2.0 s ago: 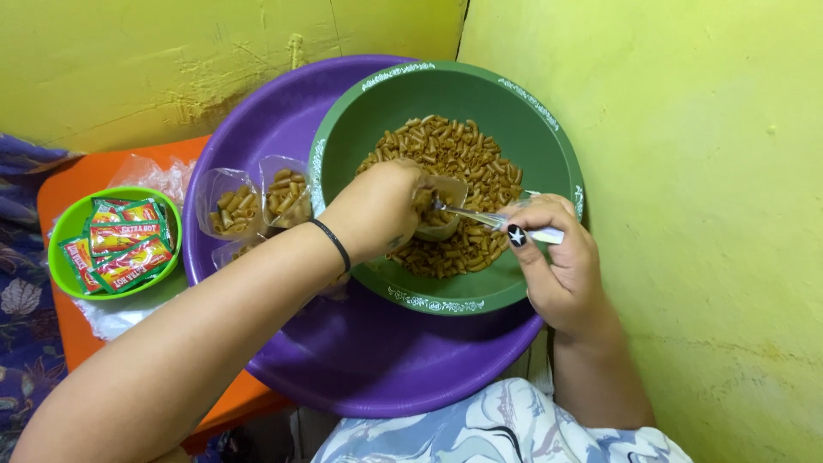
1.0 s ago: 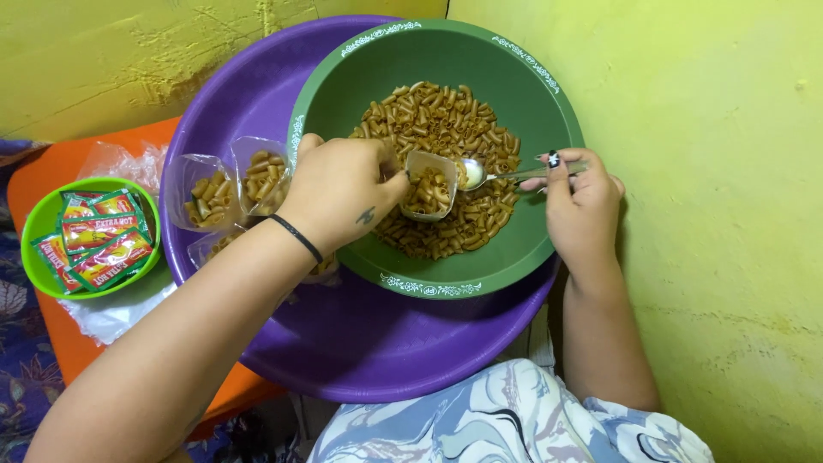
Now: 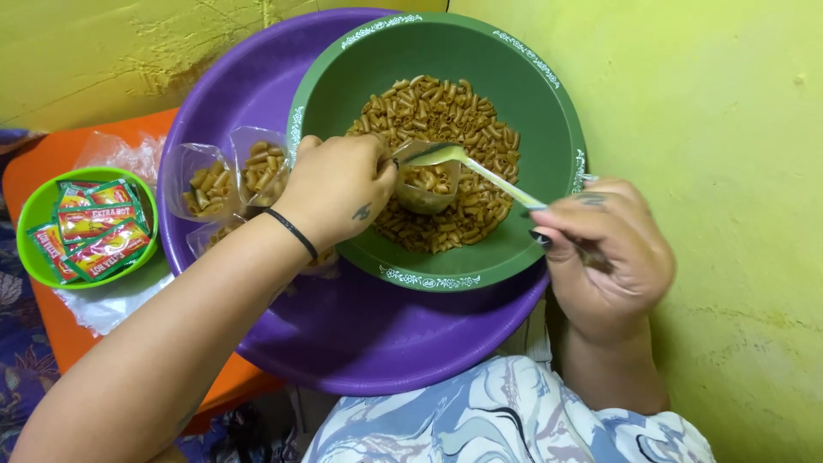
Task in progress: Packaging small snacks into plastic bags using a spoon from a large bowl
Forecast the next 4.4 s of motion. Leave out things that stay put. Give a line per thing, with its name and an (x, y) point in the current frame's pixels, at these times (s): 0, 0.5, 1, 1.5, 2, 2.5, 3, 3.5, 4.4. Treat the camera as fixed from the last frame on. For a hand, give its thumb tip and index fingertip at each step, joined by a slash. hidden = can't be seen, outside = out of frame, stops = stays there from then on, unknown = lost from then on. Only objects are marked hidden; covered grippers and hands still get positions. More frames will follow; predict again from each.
metal spoon: (495, 179) (480, 179) (478, 183) (464, 185) (467, 179) (500, 192) (513, 166) (531, 184) (539, 149)
left hand: (387, 168)/(375, 180) (386, 171)/(378, 192) (396, 166)/(377, 193) (395, 163)/(377, 180) (405, 202)/(394, 168) (390, 209)/(403, 191) (412, 258)/(415, 231) (384, 205)/(394, 177) (409, 190)/(394, 195)
right hand: (536, 230)/(537, 221) (500, 196)/(510, 190) (492, 187)/(493, 194) (482, 188)/(483, 197) (484, 180)/(488, 186) (511, 198)/(519, 204) (558, 172)/(559, 177) (557, 176)/(553, 176) (588, 141)/(605, 139)

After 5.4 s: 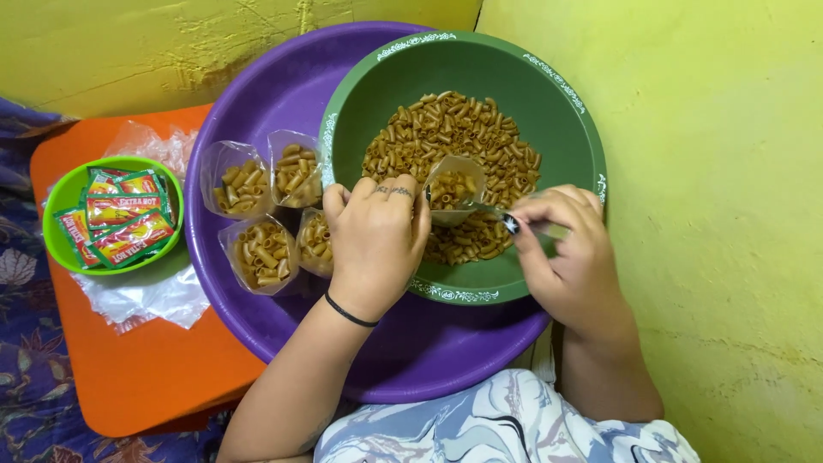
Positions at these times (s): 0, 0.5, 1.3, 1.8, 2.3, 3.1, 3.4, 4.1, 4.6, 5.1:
metal spoon: (495, 212) (498, 207) (518, 212) (562, 197) (546, 210) (554, 164) (510, 215) (509, 220) (512, 212) (510, 207)
left hand: (420, 194)/(413, 201) (419, 194)/(415, 200) (420, 195)/(416, 201) (447, 207)/(416, 173) (443, 216)/(438, 212) (429, 207)/(419, 211) (426, 203)/(415, 209) (422, 196)/(419, 201) stops
right hand: (514, 220)/(507, 219) (509, 218)/(504, 213) (528, 223)/(528, 222) (605, 222)/(599, 211) (575, 199)/(569, 200) (595, 170)/(596, 171) (523, 228)/(515, 227) (516, 228)/(513, 229) (521, 222)/(516, 221) (519, 214)/(512, 213)

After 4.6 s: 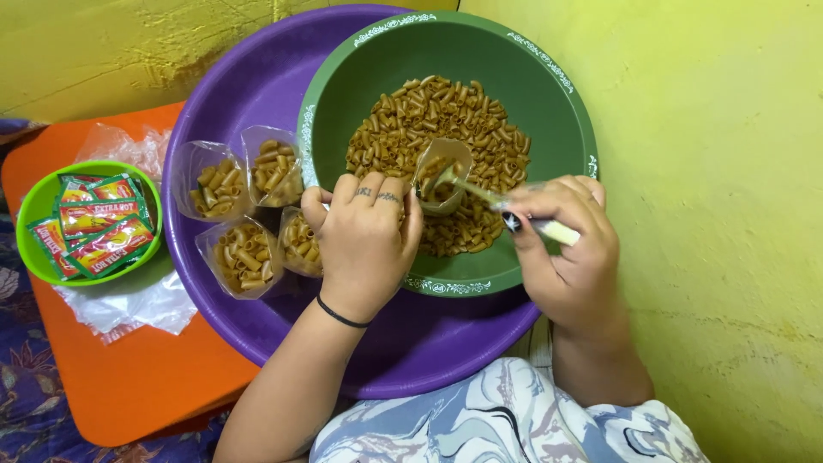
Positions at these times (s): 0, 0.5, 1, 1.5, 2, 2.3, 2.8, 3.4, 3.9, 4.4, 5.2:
metal spoon: (499, 202) (496, 197) (504, 203) (545, 160) (558, 164) (570, 154) (519, 197) (514, 209) (510, 194) (497, 186) (543, 191)
left hand: (407, 188)/(404, 195) (412, 186)/(404, 192) (432, 204)/(425, 215) (420, 199)/(417, 189) (419, 204)/(420, 173) (418, 206)/(420, 173) (419, 213)/(419, 173) (421, 202)/(421, 204) (420, 202)/(422, 205) (420, 203)/(421, 204) (421, 199)/(420, 190)
right hand: (508, 212)/(503, 211) (506, 203)/(499, 203) (513, 209)/(509, 212) (574, 156)/(567, 144) (603, 152)/(604, 147) (624, 143)/(635, 137) (534, 212)/(532, 209) (525, 221)/(528, 221) (518, 206)/(518, 201) (505, 205)/(504, 194) (575, 182)/(566, 176)

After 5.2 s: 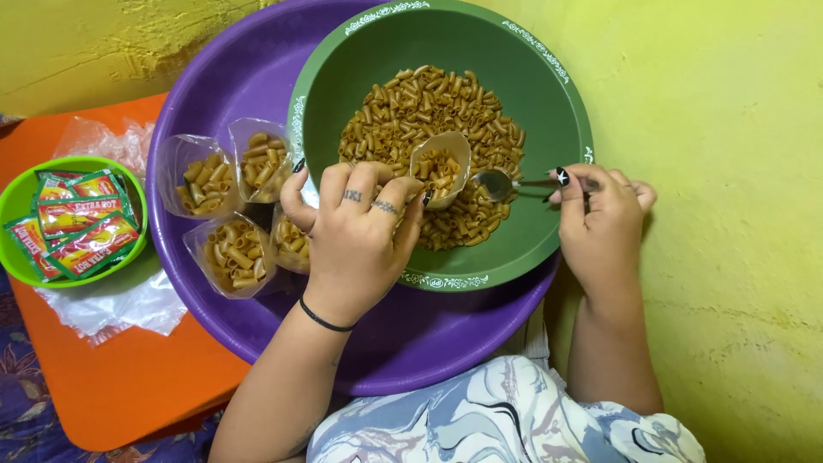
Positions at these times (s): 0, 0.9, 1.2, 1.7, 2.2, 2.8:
metal spoon: (535, 184) (548, 148) (485, 206) (483, 211) (505, 200) (495, 196)
left hand: (413, 194)/(412, 185) (406, 189)/(390, 180) stops
right hand: (568, 174)/(559, 169) (611, 164)/(604, 158) (488, 235)/(490, 221) (485, 237)/(486, 226) (515, 228)/(518, 219) (507, 223)/(510, 210)

